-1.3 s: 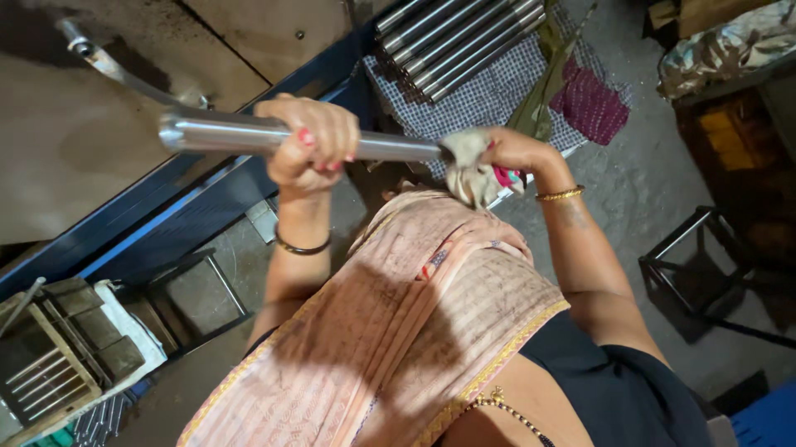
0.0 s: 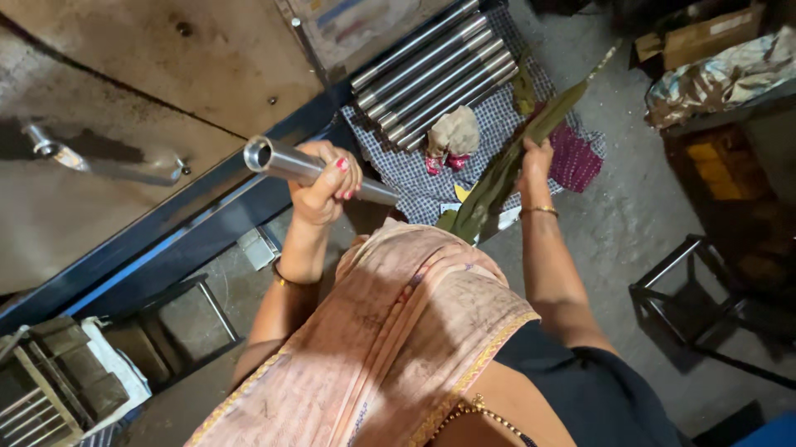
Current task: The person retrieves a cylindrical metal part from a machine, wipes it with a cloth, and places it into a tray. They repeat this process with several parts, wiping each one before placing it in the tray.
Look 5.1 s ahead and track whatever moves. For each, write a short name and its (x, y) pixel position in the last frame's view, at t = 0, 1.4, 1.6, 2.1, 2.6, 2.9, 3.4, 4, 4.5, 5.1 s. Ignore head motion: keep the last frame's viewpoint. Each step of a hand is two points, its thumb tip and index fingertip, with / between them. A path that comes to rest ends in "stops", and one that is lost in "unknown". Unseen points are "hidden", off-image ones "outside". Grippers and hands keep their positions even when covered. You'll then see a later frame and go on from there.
hollow steel tube: (326, 174) (301, 124) (328, 111) (363, 90) (395, 61) (418, 54) (457, 87) (486, 120) (464, 147) (478, 139)
rod wrapped in olive green cloth: (522, 151) (410, 207) (407, 207) (425, 195) (421, 196) (418, 205) (393, 245) (492, 120) (491, 124) (511, 129)
left hand: (342, 162)/(332, 177) (75, 107)/(144, 131) (107, 93)/(169, 117) (172, 64)/(223, 90) (244, 12)/(287, 43) outside/(390, 30) (504, 59)/(497, 65) (504, 128)/(509, 114) (488, 153)/(492, 141) (489, 165)/(483, 148)
right hand: (527, 132)/(531, 124) (422, 182)/(416, 174) (418, 180)/(413, 172) (433, 171)/(428, 162) (427, 170)/(422, 158) (430, 174)/(428, 154) (468, 168)/(488, 116) (470, 129)/(472, 113) (454, 148)/(457, 135) (506, 116)/(504, 95)

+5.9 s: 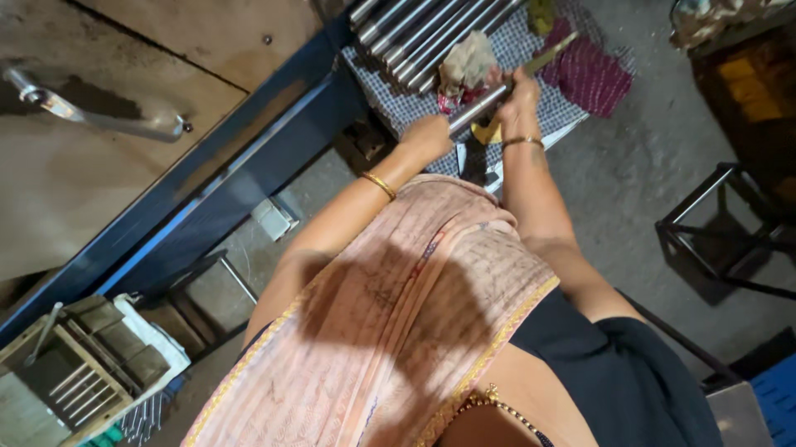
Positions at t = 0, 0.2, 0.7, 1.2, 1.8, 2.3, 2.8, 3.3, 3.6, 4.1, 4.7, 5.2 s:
hollow steel tube: (458, 124) (426, 142) (339, 191) (258, 232) (360, 177) (383, 182) (375, 206) (372, 200) (368, 202) (336, 186) (349, 185) (344, 194)
rod wrapped in olive green cloth: (512, 83) (508, 91) (485, 100) (493, 100) (456, 116) stops
left hand: (446, 144)/(443, 136) (421, 154)/(421, 147) (361, 198)/(351, 190) (274, 230)/(263, 226) (343, 185)/(351, 170) (380, 182)/(394, 161) (382, 224)/(376, 203) (389, 219)/(387, 202) (401, 211)/(400, 185) (373, 181)/(369, 171) (312, 165)/(325, 173) (330, 156)/(341, 170)
right hand: (525, 52)/(508, 61) (541, 51)/(526, 56) (556, 53)/(536, 51) (608, 56)/(581, 53) (479, 67)/(488, 40) (412, 210)/(398, 203) (406, 209)/(398, 188) (375, 215)/(375, 187) (354, 229)/(354, 197) (369, 217)/(344, 153) (371, 205)/(359, 175) (368, 245)/(354, 221)

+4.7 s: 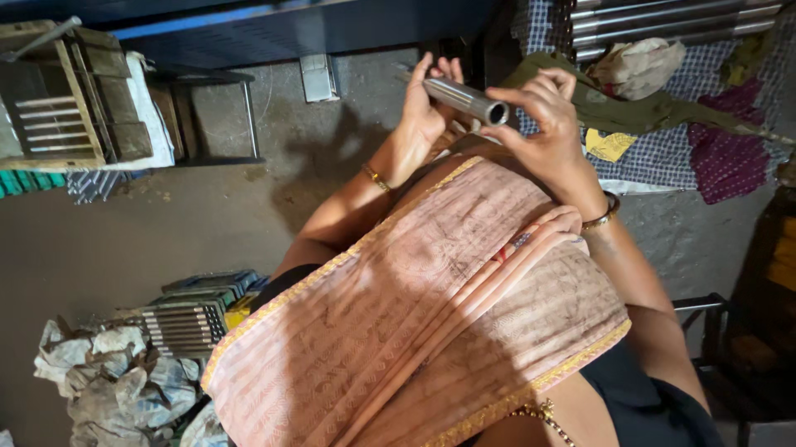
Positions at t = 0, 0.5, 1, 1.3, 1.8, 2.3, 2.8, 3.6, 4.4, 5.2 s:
hollow steel tube: (458, 98) (452, 103) (444, 93) (468, 56) (489, 132) (450, 137) (446, 137) (541, 84) (566, 238) (555, 204)
flat metal snap gauge: (574, 147) (574, 147) (574, 147) (574, 147) (574, 147) (574, 147) (574, 147) (574, 147) (574, 147) (556, 134)
left hand: (426, 51)/(433, 68) (456, 53)/(455, 77) (436, 54)/(436, 72) (502, 52)/(497, 58) (512, 137)/(519, 108) (462, 147)/(468, 107) (445, 167)/(454, 126) (577, 103)/(564, 97) (533, 170)/(568, 129) (590, 116)/(579, 136)
right hand: (478, 135)/(492, 95) (450, 173)/(456, 140) (493, 165)/(500, 121) (541, 86)/(545, 52) (480, 149)/(488, 118) (443, 161)/(455, 126) (448, 156)/(473, 124) (589, 123)/(569, 95) (534, 252)/(537, 255) (532, 229)/(540, 237)

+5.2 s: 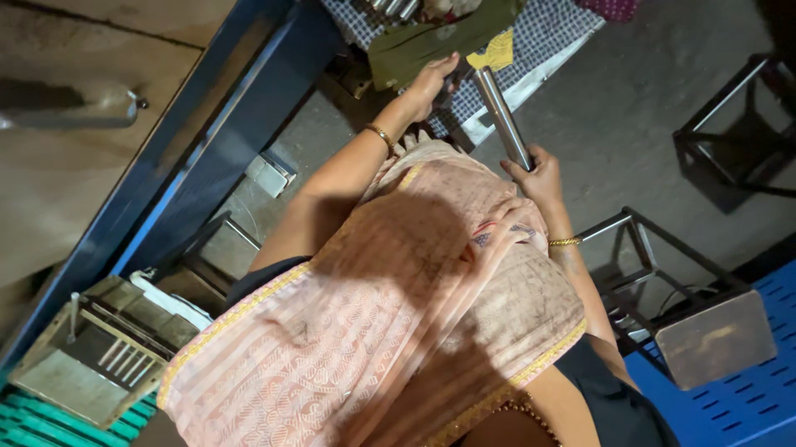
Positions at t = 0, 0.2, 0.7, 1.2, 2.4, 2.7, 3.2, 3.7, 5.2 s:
hollow steel tube: (506, 127) (494, 126) (491, 133) (493, 127) (498, 113) (494, 110) (505, 112) (505, 128) (254, 205)
flat metal snap gauge: (450, 82) (451, 91) (473, 98) (476, 94) (478, 81) (475, 77) (497, 74) (456, 86) hidden
left hand: (466, 43)/(473, 64) (466, 49)/(475, 61) (487, 67)/(488, 88) (486, 66)/(480, 90) (486, 42)/(487, 71) (483, 42)/(480, 71) (513, 42)/(499, 73) (471, 47)/(461, 69) (151, 221)/(173, 214)
right hand: (505, 162)/(518, 162) (496, 161)/(512, 157) (493, 169)/(502, 165) (491, 164)/(505, 160) (499, 153)/(516, 147) (495, 147)/(509, 134) (502, 143)/(514, 136) (500, 154)/(510, 142) (309, 205)/(314, 189)

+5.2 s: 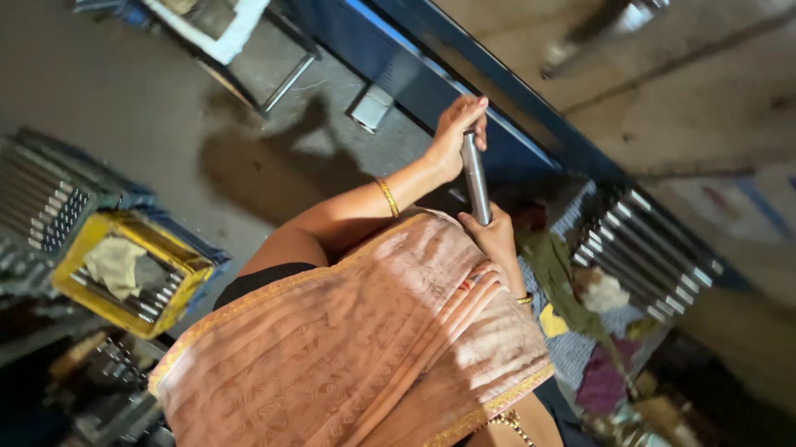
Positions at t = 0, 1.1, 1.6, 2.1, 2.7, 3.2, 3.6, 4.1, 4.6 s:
hollow steel tube: (475, 176) (309, 89) outside outside outside outside outside outside outside
left hand: (485, 102)/(479, 114) (177, 14)/(187, 29) outside outside outside outside outside outside outside
right hand: (461, 214)/(473, 217) (346, 128)/(346, 119) (299, 2)/(303, 2) outside outside outside outside outside outside

